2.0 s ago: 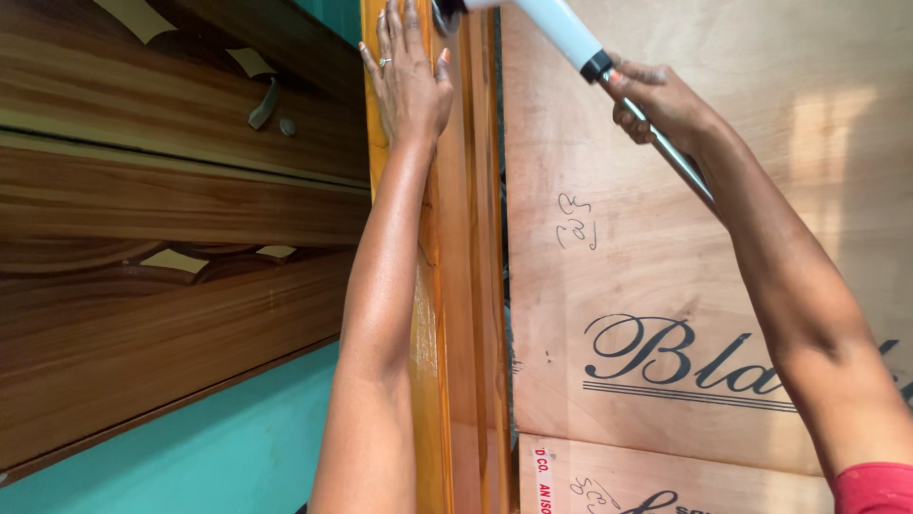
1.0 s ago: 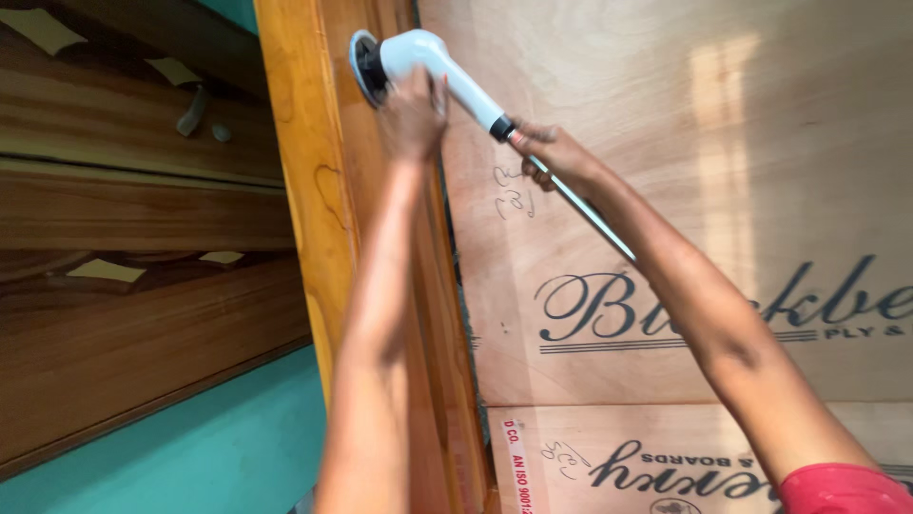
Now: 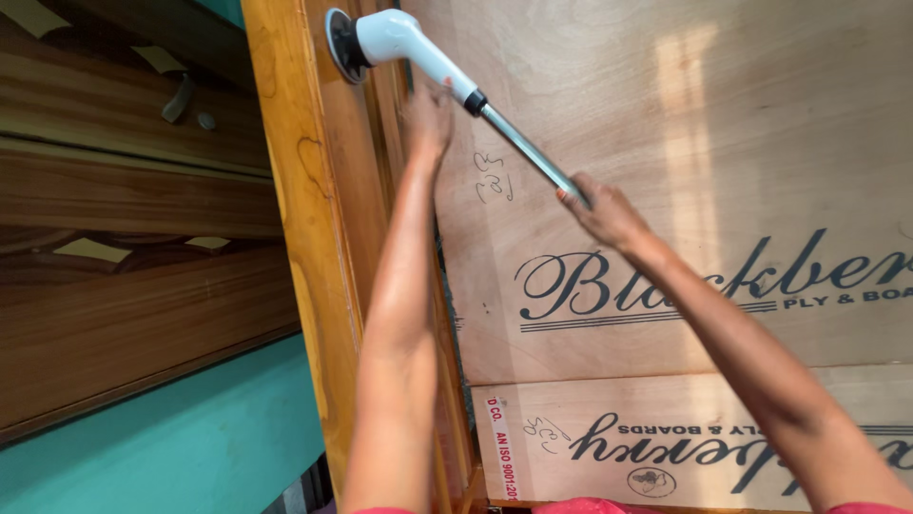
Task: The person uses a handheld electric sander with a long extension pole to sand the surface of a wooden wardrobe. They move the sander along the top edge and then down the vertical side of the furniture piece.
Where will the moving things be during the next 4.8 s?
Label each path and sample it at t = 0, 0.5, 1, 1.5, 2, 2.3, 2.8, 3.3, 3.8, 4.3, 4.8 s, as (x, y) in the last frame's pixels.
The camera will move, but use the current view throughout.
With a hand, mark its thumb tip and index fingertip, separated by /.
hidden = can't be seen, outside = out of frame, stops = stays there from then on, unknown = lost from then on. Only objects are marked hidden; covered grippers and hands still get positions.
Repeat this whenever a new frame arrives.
white electric sander with long metal pole: (528, 151) (518, 67) (511, 8) outside outside outside outside outside outside (521, 53) (530, 92)
left hand: (450, 83)/(438, 104) (350, 74)/(323, 25) (362, 87)/(335, 31) (361, 89)/(337, 32) (366, 92)/(341, 38) (368, 92)/(342, 35) (367, 96)/(342, 40) (361, 95)/(341, 39) (354, 97)/(337, 39) stops
right hand: (557, 196)/(563, 206) (548, 110)/(558, 118) (530, 42)/(539, 43) outside outside outside outside outside (542, 31)/(548, 19) (550, 92)/(559, 79) (560, 134)/(567, 116)

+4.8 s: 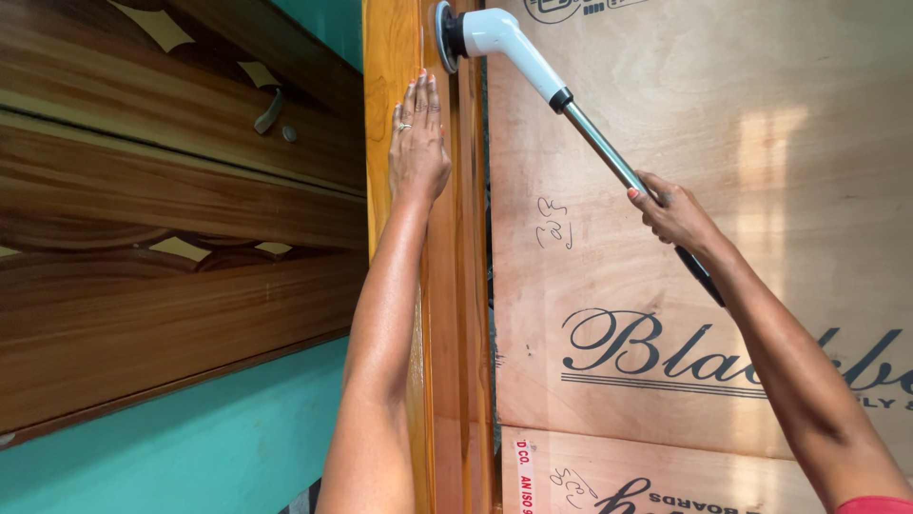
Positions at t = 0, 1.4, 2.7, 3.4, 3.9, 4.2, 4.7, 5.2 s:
white electric sander with long metal pole: (602, 147) (596, 308) (597, 393) (620, 480) (613, 504) outside outside outside
left hand: (431, 131)/(430, 77) (419, 188)/(396, 149) (425, 334)/(410, 302) (444, 325)/(426, 291) (424, 397)/(402, 366) (420, 406)/(415, 372) (410, 403)/(413, 369) (438, 403)/(409, 375)
right hand: (628, 193)/(633, 175) (620, 361)/(625, 331) (622, 449)/(620, 414) outside/(646, 501) outside outside outside outside

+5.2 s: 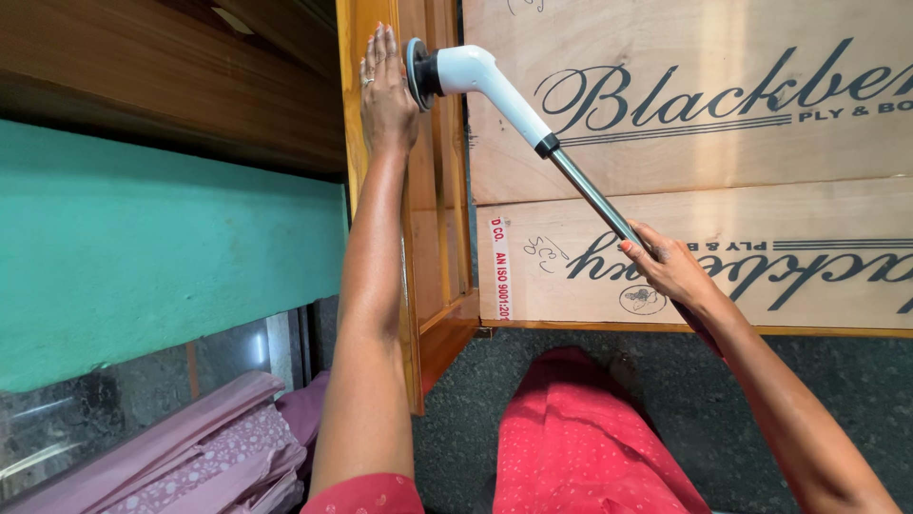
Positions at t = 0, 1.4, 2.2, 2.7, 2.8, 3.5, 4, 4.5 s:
white electric sander with long metal pole: (593, 194) (600, 308) (595, 360) (596, 376) (598, 378) (603, 408) (601, 421) (599, 413)
left hand: (415, 67)/(384, 25) (408, 175)/(394, 132) (409, 207)/(388, 171) (410, 249)/(395, 213) (409, 249)/(394, 212) (406, 249)/(397, 213) stops
right hand: (621, 243)/(621, 224) (627, 363)/(626, 337) (625, 418)/(626, 381) (627, 437)/(626, 402) (627, 439)/(630, 405) (636, 472)/(638, 435) (633, 486)/(635, 449) (630, 472)/(633, 439)

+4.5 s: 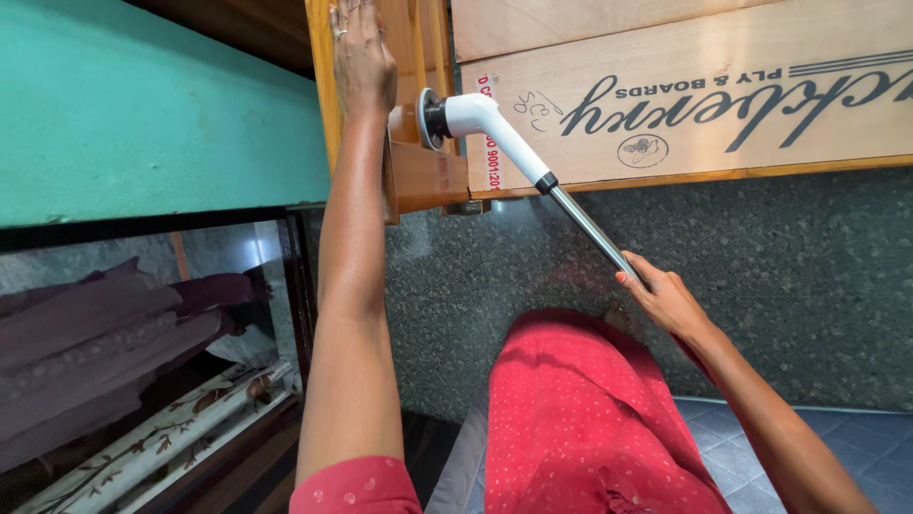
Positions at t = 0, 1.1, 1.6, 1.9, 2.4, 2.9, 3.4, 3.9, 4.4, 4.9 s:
white electric sander with long metal pole: (589, 228) (575, 167) (569, 129) (570, 113) (566, 68) (565, 30) (569, 2) outside outside outside
left hand: (371, 29)/outside (378, 34)/outside (363, 28)/outside (359, 43)/outside (363, 32)/outside outside outside outside stops
right hand: (620, 276)/(623, 254) (598, 212)/(601, 193) (591, 174)/(594, 158) (594, 158)/(595, 146) (591, 114)/(595, 104) (585, 74)/(589, 70) (593, 44)/(601, 35) (599, 1)/(601, 4) outside outside

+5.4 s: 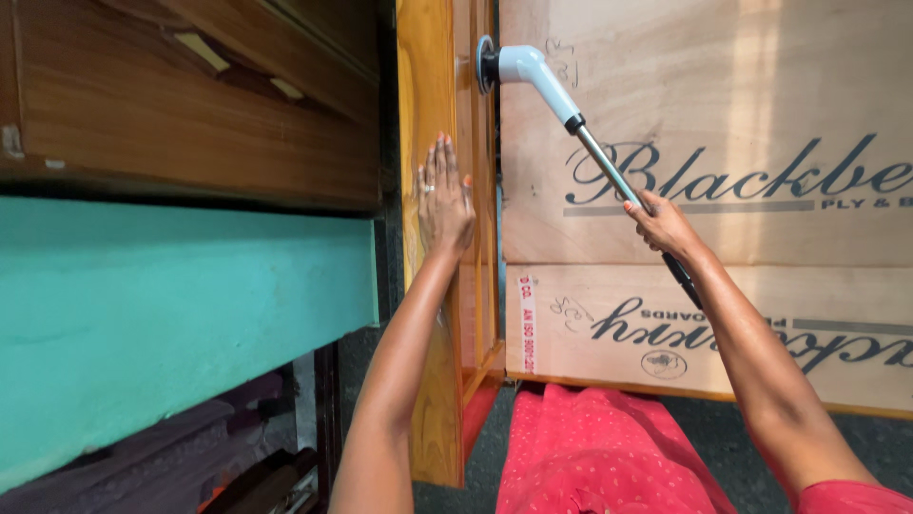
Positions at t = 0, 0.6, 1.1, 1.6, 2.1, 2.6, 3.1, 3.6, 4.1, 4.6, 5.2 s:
white electric sander with long metal pole: (606, 163) (602, 112) (608, 98) (619, 68) (622, 39) (624, 11) outside outside outside outside outside
left hand: (466, 176)/(446, 140) (475, 181)/(450, 141) outside outside outside outside outside outside outside outside outside
right hand: (623, 204)/(626, 197) (617, 152)/(622, 142) (625, 135)/(631, 139) (640, 102)/(642, 102) (642, 73)/(644, 69) (644, 45)/(647, 50) (650, 13)/(654, 7) outside outside outside outside

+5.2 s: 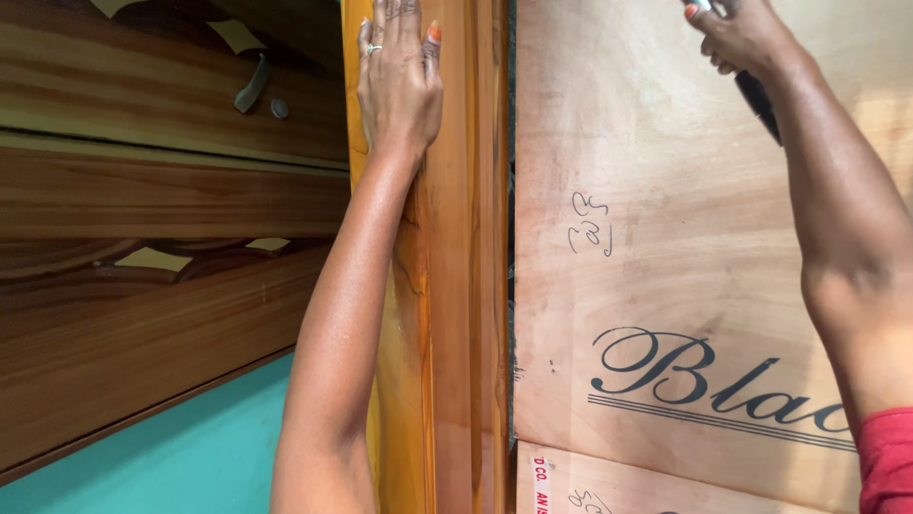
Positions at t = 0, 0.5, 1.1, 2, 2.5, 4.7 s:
white electric sander with long metal pole: (702, 4) (722, 19) (705, 24) (658, 67) (655, 107) (642, 295)
left hand: (434, 28)/outside (433, 32)/outside (427, 31)/outside (417, 38)/(404, 7) (416, 42)/(402, 17) unknown
right hand: (689, 8)/(697, 19) outside/(698, 16) (681, 12)/(692, 41) (686, 120)/(690, 102) (678, 158)/(684, 143) (665, 356)/(664, 327)

